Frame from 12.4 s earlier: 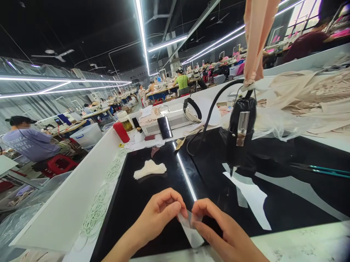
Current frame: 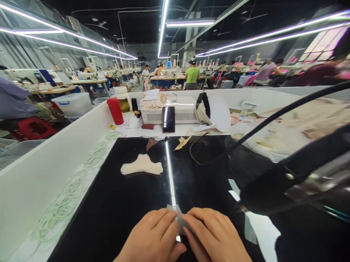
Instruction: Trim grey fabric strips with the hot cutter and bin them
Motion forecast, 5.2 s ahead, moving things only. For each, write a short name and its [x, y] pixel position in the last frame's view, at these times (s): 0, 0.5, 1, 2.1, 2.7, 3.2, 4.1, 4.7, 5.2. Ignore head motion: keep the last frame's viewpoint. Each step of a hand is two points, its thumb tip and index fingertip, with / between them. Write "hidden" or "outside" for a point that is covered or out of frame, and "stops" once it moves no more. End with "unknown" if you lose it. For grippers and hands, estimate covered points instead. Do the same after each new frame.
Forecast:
grey fabric piece: [177, 216] [184, 231] [185, 230] [186, 231] [188, 230] [187, 231] [185, 230] [186, 230] [185, 227]
black hot cutter: [301, 178] [306, 161] [256, 168] [239, 170] [231, 169] [220, 167] [308, 197] [305, 206] [289, 202]
left hand: [188, 247]/[181, 224] [187, 258]/[180, 232] [196, 260]/[181, 235] [193, 259]/[181, 238] [194, 253]/[183, 236] [195, 253]/[182, 236] [188, 255]/[187, 232] stops
right hand: [193, 228]/[183, 219] [289, 188]/[285, 170] [225, 189]/[223, 159] [201, 182]/[209, 164] [195, 181]/[203, 163] [187, 178]/[195, 164] [287, 215]/[274, 181] [283, 231]/[262, 186] [260, 226]/[251, 187]

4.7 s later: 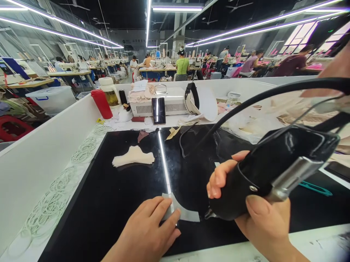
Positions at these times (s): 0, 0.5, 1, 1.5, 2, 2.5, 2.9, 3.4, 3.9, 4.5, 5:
grey fabric piece: [177, 210] [176, 207] [176, 207] [174, 205] [169, 207] [165, 207] [162, 211] [158, 226] [150, 229] stops
black hot cutter: [271, 173] [261, 172] [259, 171] [263, 175] [241, 168] [206, 162] [200, 165] [186, 179] [188, 182] [187, 186] [187, 189]
left hand: [178, 228]/[179, 212] [179, 228]/[180, 212] [177, 227]/[179, 211] [176, 224]/[178, 209] [149, 217]/[155, 199] [147, 221]/[150, 219] [146, 222]/[149, 222] [148, 230]/[150, 227] [146, 233]/[149, 224] [142, 236]/[147, 228] [141, 247]/[148, 234]
right hand: [250, 193]/[238, 160] [233, 192]/[229, 163] [232, 184]/[230, 161] [234, 188]/[231, 165] [204, 196]/[204, 162] [176, 184]/[183, 157] [169, 189]/[176, 161] [154, 208]/[164, 185] [155, 215]/[163, 173] [152, 218]/[160, 178] [156, 219]/[163, 178]

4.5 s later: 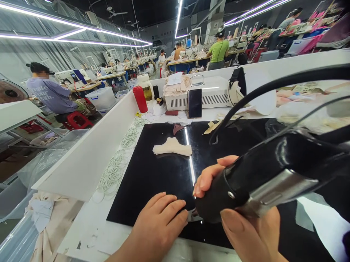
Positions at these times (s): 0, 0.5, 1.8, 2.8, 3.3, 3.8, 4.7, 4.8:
grey fabric piece: [193, 216] [193, 216] [190, 216] [211, 212] [211, 211] [207, 215] [206, 205] [208, 202]
black hot cutter: [271, 176] [268, 180] [266, 181] [295, 163] [272, 162] [272, 176] [267, 185] [275, 180]
left hand: [184, 217]/[187, 213] [184, 227]/[189, 218] [184, 226]/[187, 214] [200, 235]/[213, 200] [205, 240]/[217, 197] [205, 242]/[216, 198] [204, 239]/[204, 207] [198, 223]/[195, 210]
right hand: [224, 199]/[221, 165] [228, 201]/[224, 165] [215, 206]/[216, 180] [252, 181]/[256, 151] [238, 177]/[241, 150] [239, 188]/[238, 159] [250, 200]/[244, 164] [263, 191]/[258, 158]

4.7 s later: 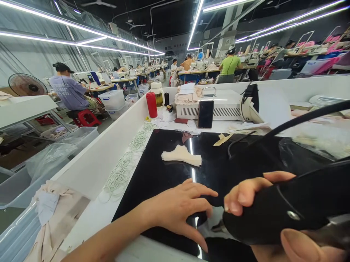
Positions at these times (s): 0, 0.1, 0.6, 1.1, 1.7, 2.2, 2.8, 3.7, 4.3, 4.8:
grey fabric piece: [215, 221] [218, 217] [211, 208] [212, 217] [212, 219] [213, 216] [221, 218] stops
black hot cutter: [295, 207] [304, 204] [345, 183] [331, 183] [336, 195] [342, 221] outside [345, 201] [344, 202] [335, 218]
left hand: [212, 258]/[213, 223] [206, 239]/[203, 224] [197, 196]/[201, 188] outside/[221, 206] outside/[223, 206] [228, 259]/[222, 207] [212, 217]/[220, 222] [212, 224]/[220, 217] [211, 245]/[223, 224] [211, 250]/[224, 224]
right hand: [278, 221]/[266, 182] [293, 213]/[282, 178] [286, 192]/[287, 168] [266, 189]/[271, 169] [274, 202]/[275, 176] [297, 230]/[286, 192] [324, 194]/[326, 173] [283, 207]/[289, 182] [292, 218]/[288, 183] [290, 223]/[280, 188]

